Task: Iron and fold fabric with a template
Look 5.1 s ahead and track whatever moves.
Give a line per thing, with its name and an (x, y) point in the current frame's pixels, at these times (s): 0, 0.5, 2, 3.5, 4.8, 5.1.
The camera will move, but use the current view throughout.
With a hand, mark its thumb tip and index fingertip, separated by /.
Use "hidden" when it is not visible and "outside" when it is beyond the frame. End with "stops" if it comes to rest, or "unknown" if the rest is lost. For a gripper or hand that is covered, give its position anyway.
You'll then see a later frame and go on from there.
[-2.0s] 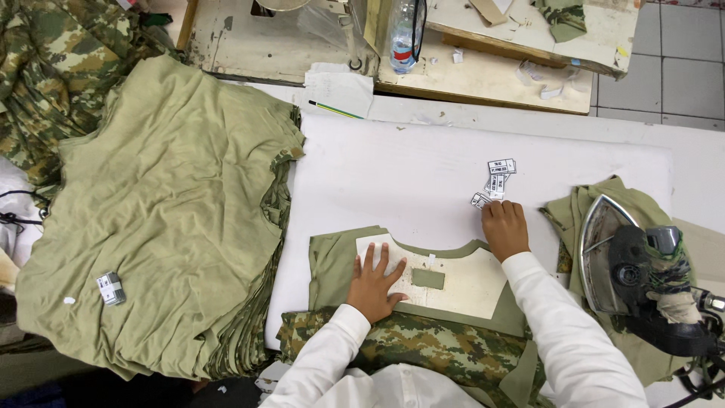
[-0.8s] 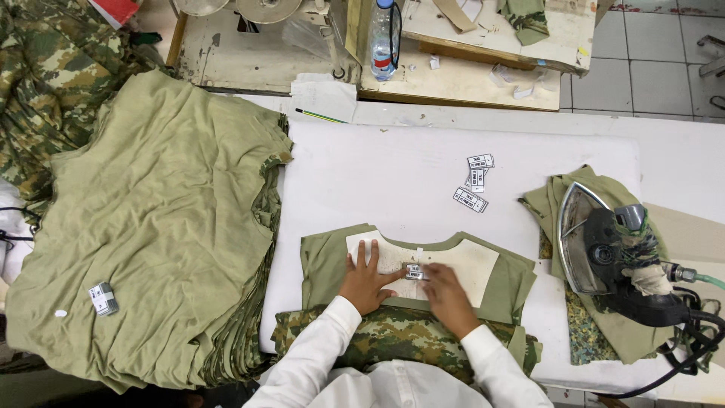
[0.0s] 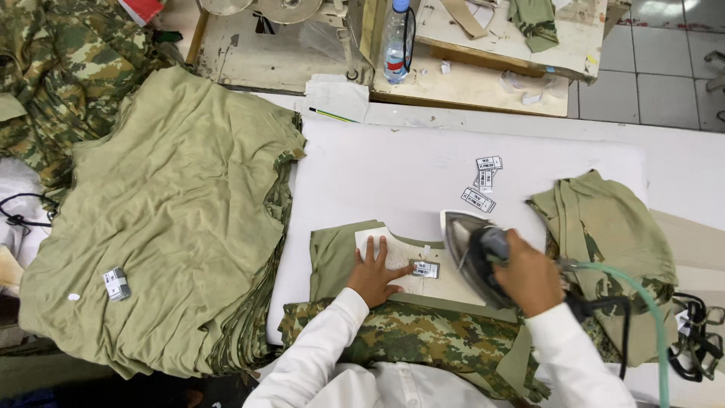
steam iron: (485, 258) (456, 280) (598, 248) (603, 240) stops
cream neckline template: (424, 272) (410, 265) (309, 201) (309, 201) (309, 201) (314, 197)
left hand: (403, 289)/(414, 262) (403, 288)/(412, 261) (319, 247)/(299, 230) (371, 238)/(377, 223) (290, 276)/(301, 261) (288, 208)/(238, 200)
right hand: (496, 267)/(507, 238) (450, 272)/(468, 263) (615, 237)/(624, 225) (474, 271)/(478, 252) (476, 245)/(480, 236) (479, 241)/(482, 233)

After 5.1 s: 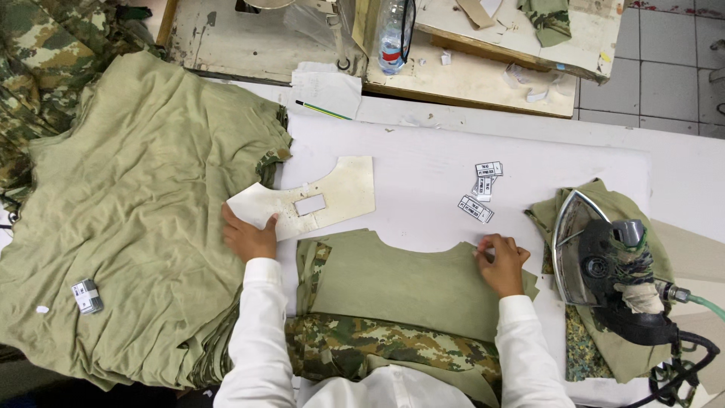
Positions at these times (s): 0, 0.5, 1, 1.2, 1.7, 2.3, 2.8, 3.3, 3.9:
cream neckline template: (304, 204) (429, 242) (414, 280) stops
olive and camouflage fabric panel: (410, 283) (420, 296) stops
left hand: (275, 216)/(220, 207) (374, 263)/(392, 247) (359, 261)/(343, 238) (395, 277)/(397, 247) (399, 295)/(387, 255) (400, 296)/(393, 256) stops
right hand: (477, 255)/(481, 248) (530, 274)/(537, 265) (447, 292)/(458, 267) (450, 287)/(459, 261) stops

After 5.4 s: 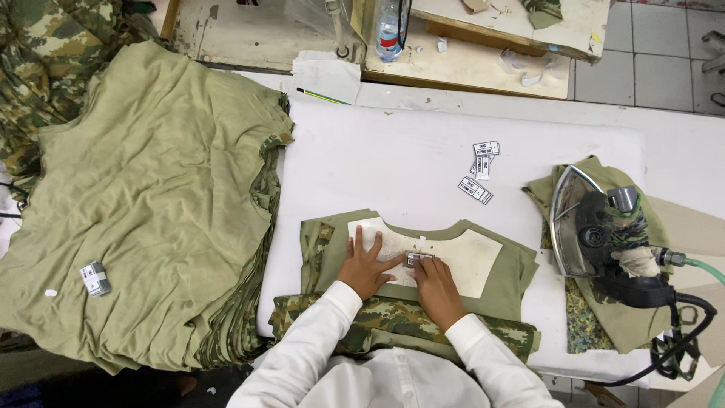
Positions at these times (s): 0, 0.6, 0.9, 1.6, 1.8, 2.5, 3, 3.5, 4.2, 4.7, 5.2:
steam iron: (606, 232) (606, 232) (606, 232) (600, 234) (574, 239) (447, 275) (430, 241) (438, 269) (601, 232) (608, 224) (608, 224)
cream neckline template: (424, 258) (424, 258) (424, 258) (424, 262) (425, 262) (406, 255) (388, 250) (396, 250) (313, 164) stops
olive and camouflage fabric panel: hidden hidden hidden hidden hidden hidden hidden hidden hidden (427, 337) (419, 270)
left hand: (397, 279)/(405, 252) (398, 278)/(410, 252) (398, 278)/(410, 253) (393, 276)/(408, 256) (394, 276)/(408, 256) (395, 280)/(406, 255) (364, 243)/(351, 226) (362, 245)/(333, 221) (390, 305)/(388, 289) (402, 327)/(400, 326) (341, 239)/(337, 230)
right hand: (412, 274)/(415, 266) (421, 275)/(417, 259) (418, 280)/(415, 264) (605, 227)/(635, 222) (582, 241)/(606, 230) (441, 269)/(464, 260) (422, 225)/(444, 229) (436, 259)/(455, 263) (611, 215)/(636, 207) (462, 355)/(468, 341) (509, 260)/(508, 259)

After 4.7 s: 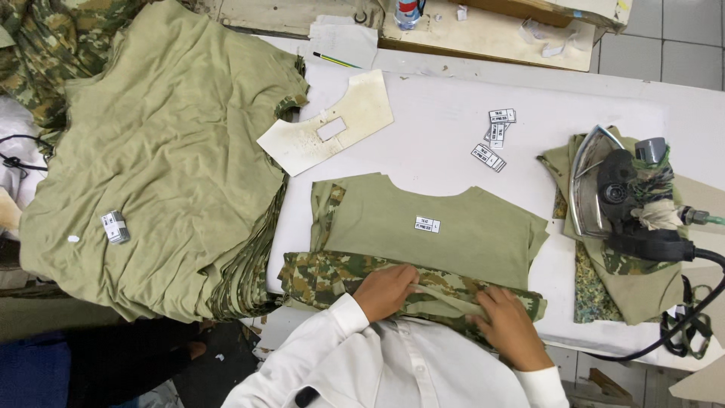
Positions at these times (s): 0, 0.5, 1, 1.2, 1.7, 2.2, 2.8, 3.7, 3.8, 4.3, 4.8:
cream neckline template: (328, 128) (328, 128) (328, 128) (328, 128) (328, 128) (328, 134) (347, 110) (437, 216) (438, 216) (435, 220) (436, 222)
olive and camouflage fabric panel: (436, 297) (432, 232) (432, 223) (431, 222) (436, 223) stops
left hand: (412, 286)/(410, 285) (355, 203)/(351, 194) (408, 229)/(420, 210) (369, 177)/(356, 152) (365, 176)/(361, 152) (296, 150)/(256, 142) (301, 122)/(251, 94) (407, 214)/(405, 189) (416, 223)/(417, 193) (416, 228)/(415, 193) (417, 235)/(415, 198)
right hand: (470, 318)/(477, 305) (523, 227)/(522, 225) (458, 241)/(449, 216) (499, 211)/(512, 189) (549, 240)/(561, 226) (501, 218)/(518, 198) (509, 246)/(510, 232) (463, 229)/(481, 204) (463, 229)/(480, 205) (462, 232)/(477, 214) (464, 230)/(479, 214)

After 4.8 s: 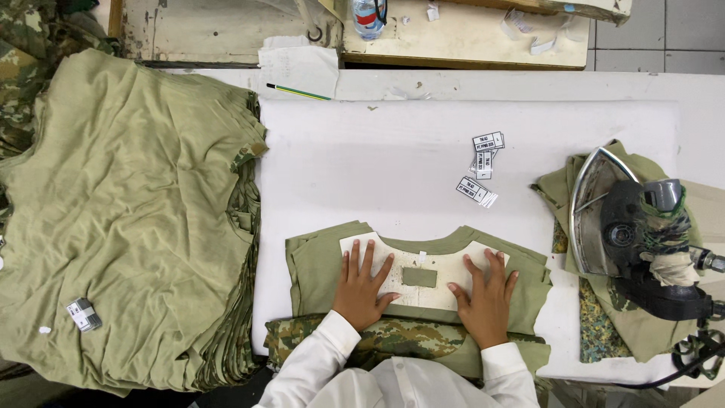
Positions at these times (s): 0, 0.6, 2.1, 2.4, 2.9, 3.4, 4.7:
left hand: (400, 295)/(393, 254) (400, 294)/(394, 255) (399, 295)/(393, 256) (399, 295)/(393, 256) (398, 294)/(392, 256) (399, 300)/(393, 260) (397, 305)/(408, 278)
right hand: (451, 284)/(466, 261) (449, 285)/(466, 262) (448, 284)/(464, 260) (449, 284)/(465, 260) (449, 286)/(466, 261) (468, 206)/(477, 194) (418, 296)/(420, 283)

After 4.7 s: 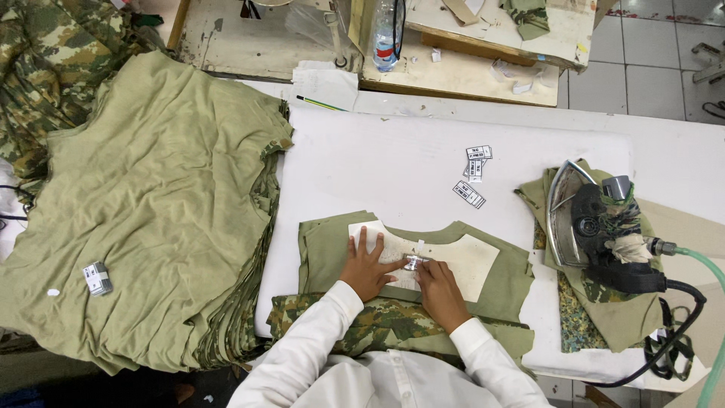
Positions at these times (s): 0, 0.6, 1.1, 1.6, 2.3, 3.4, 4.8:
steam iron: (598, 224) (573, 224) (448, 271) (433, 256) (428, 269) (598, 242) (606, 230)
cream neckline template: (424, 262) (423, 264) (404, 260) (396, 255) (392, 255) (280, 186) (280, 186)
left hand: (397, 281)/(408, 259) (395, 277)/(408, 257) (397, 282)/(408, 259) (394, 279)/(395, 245) (375, 250)/(359, 225) (290, 244)/(258, 227) (383, 249)/(390, 227)
right hand: (415, 277)/(417, 268) (582, 221)/(604, 203) (444, 269)/(465, 251) (427, 242)/(452, 243) (426, 255)/(450, 253) (614, 232)/(633, 218) (440, 269)/(430, 248)

